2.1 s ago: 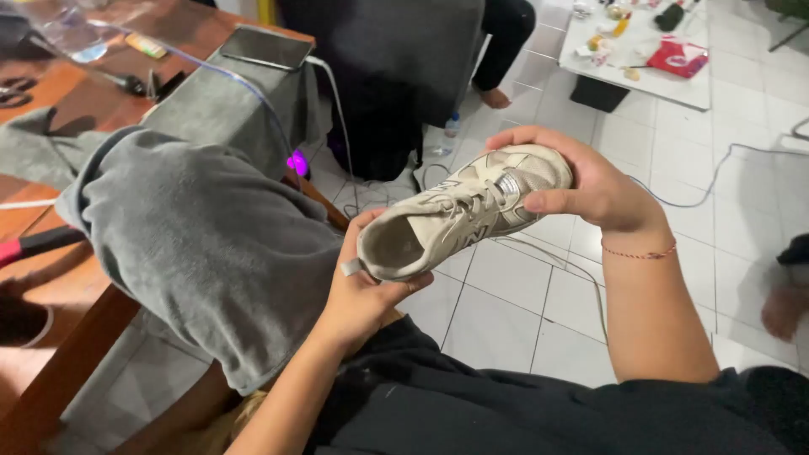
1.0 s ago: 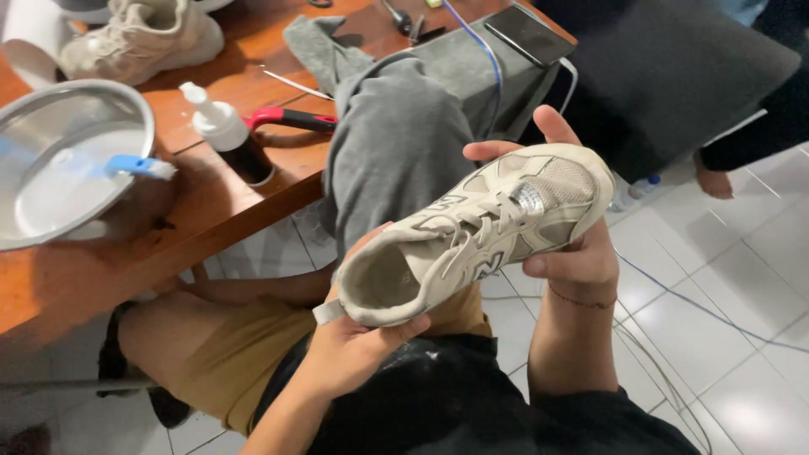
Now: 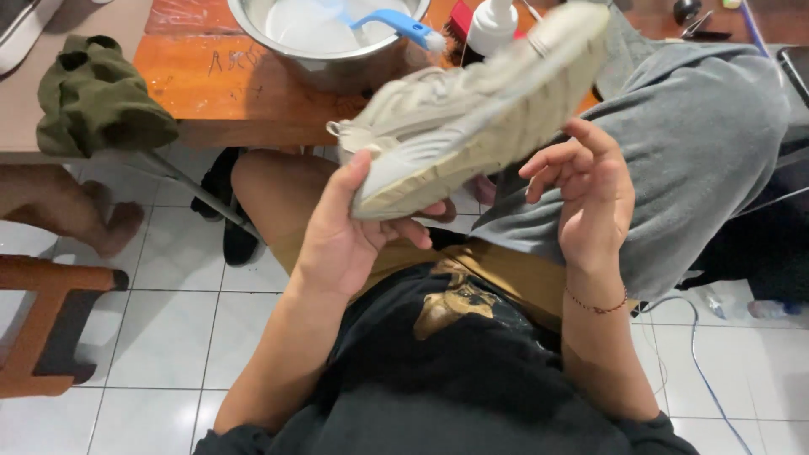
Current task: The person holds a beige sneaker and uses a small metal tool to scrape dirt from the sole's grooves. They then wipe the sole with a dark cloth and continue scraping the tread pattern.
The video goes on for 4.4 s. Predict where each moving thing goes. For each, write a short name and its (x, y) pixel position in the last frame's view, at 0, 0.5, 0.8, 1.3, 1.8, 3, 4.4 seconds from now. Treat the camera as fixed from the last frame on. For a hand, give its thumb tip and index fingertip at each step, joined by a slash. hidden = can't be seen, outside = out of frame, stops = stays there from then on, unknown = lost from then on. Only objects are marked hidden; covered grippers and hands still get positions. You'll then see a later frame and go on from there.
beige sneaker: (470, 120) (517, 146) (521, 145) (510, 137) (500, 156) (519, 185) (474, 164)
left hand: (356, 150)/(435, 170) (399, 170)/(472, 182) (422, 179)/(492, 201) (434, 188)/(474, 182) (443, 195)/(431, 171) (470, 246)/(440, 155) (410, 185)/(405, 167)
right hand: (617, 165)/(571, 125) (583, 189)/(601, 126) (597, 177)/(593, 142) (598, 157)/(568, 105) (578, 168)/(597, 111) (597, 207)/(627, 97) (560, 202)/(584, 117)

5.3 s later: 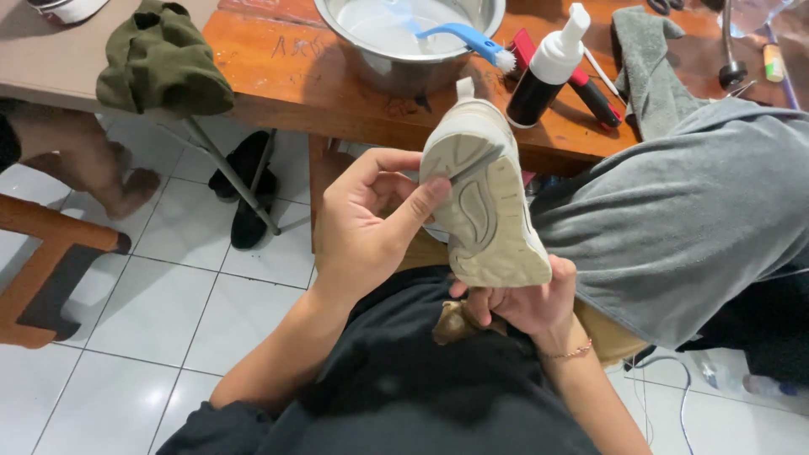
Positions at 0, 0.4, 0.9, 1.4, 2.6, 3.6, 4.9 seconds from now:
beige sneaker: (483, 196) (500, 206) (503, 209) (499, 209) (499, 208) (447, 271) (412, 237)
left hand: (444, 184)/(428, 160) (442, 187)/(450, 152) (443, 195)/(452, 157) (440, 195)/(446, 155) (440, 194)/(446, 156) (416, 335)/(434, 219) (397, 198)/(454, 155)
right hand: (564, 259)/(476, 266) (575, 261)/(483, 268) (574, 271)/(472, 275) (559, 274)/(465, 273) (535, 277)/(461, 270) (538, 245)/(460, 273) unknown

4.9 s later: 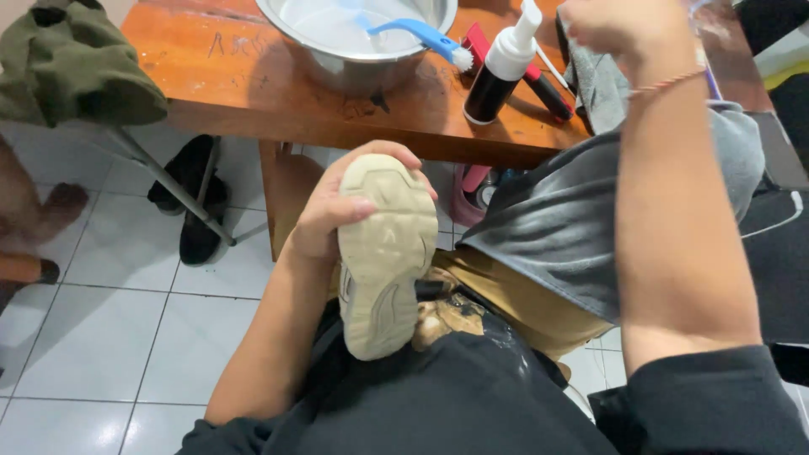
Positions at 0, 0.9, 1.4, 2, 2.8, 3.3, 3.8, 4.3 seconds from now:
beige sneaker: (384, 253) (405, 269) (391, 300) (393, 312) (396, 306) (400, 306) stops
thin metal hook pick: (552, 68) outside (517, 252) (515, 316) (509, 323) (504, 316) (509, 311) (510, 309)
left hand: (366, 214)/(421, 163) (353, 180)/(391, 152) (374, 199)/(414, 185) (407, 224)/(460, 233) (404, 207)/(446, 214) (407, 203)/(445, 210) (404, 199)/(439, 206) (405, 200)/(438, 204)

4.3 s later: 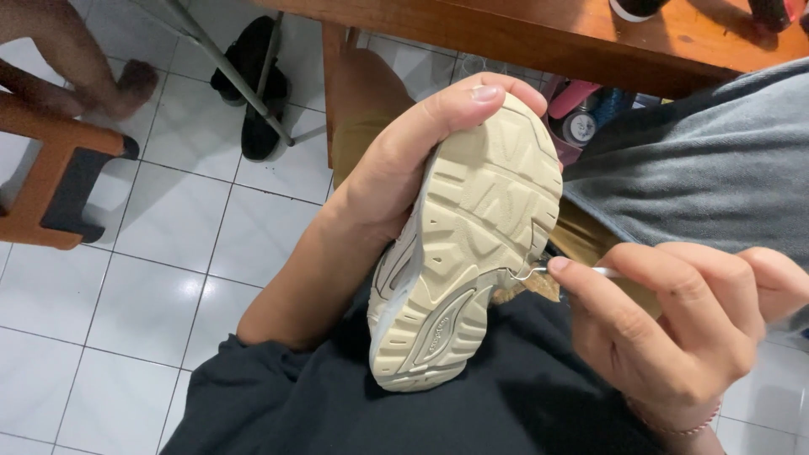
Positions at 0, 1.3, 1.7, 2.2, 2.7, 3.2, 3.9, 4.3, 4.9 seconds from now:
thin metal hook pick: (602, 272) (611, 277) (605, 279) (601, 279) (601, 283) (606, 282) (624, 277) (602, 282) (600, 283)
right hand: (604, 257)/(553, 266) (576, 271)/(562, 270) (585, 271)/(559, 279) (585, 275)/(553, 279) (580, 280)/(550, 283) (575, 278)/(559, 281) (577, 269)/(569, 273) (571, 279)/(564, 288) (573, 280)/(559, 286)

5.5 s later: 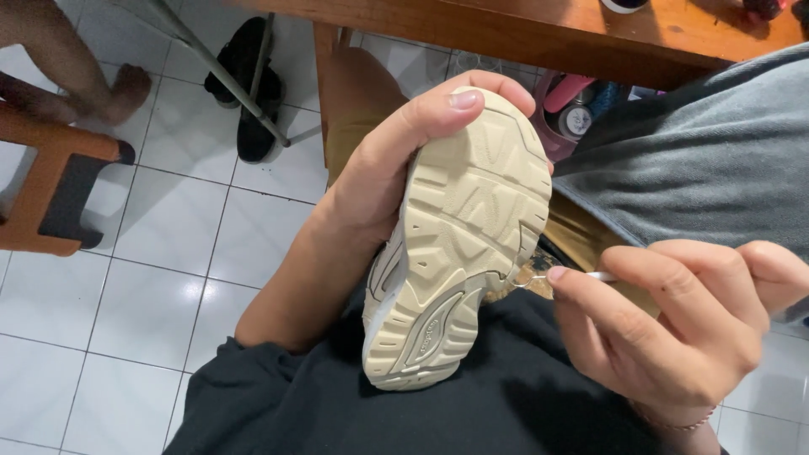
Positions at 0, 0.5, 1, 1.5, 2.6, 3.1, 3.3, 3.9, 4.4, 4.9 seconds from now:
thin metal hook pick: (598, 276) (596, 278) (595, 276) (599, 279) (605, 279) (610, 275) (609, 272) (623, 271) (580, 276) (582, 275)
right hand: (567, 274)/(557, 280) (554, 279)/(554, 283) (555, 272)/(553, 283) (561, 275)/(558, 283) (573, 265)/(565, 280) (587, 266)/(559, 277) (591, 262)/(563, 275) (603, 259)/(572, 268) (554, 268)/(533, 283) (565, 268)/(533, 282)

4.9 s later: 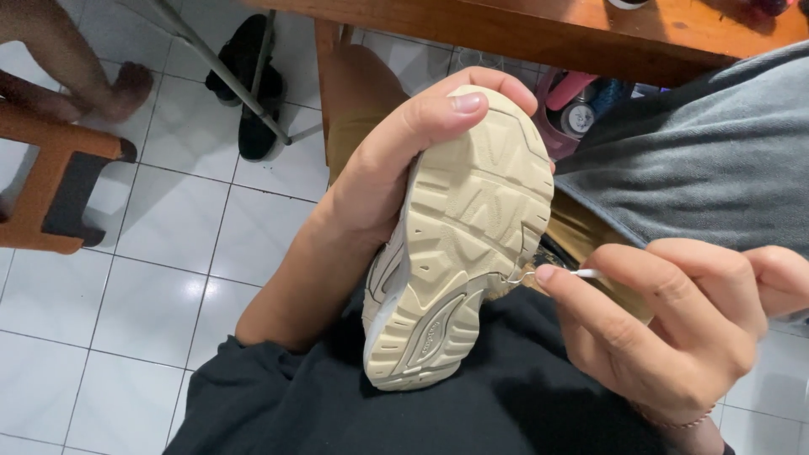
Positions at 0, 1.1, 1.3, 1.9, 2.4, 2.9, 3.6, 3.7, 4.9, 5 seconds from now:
right hand: (568, 266)/(535, 280) (564, 272)/(542, 283) (557, 281)/(544, 282) (566, 280)/(538, 280) (577, 275)/(542, 283) (563, 278)/(547, 281) (556, 273)/(547, 279) (556, 280)/(544, 274) (559, 277)/(540, 280) (563, 269)/(536, 280)

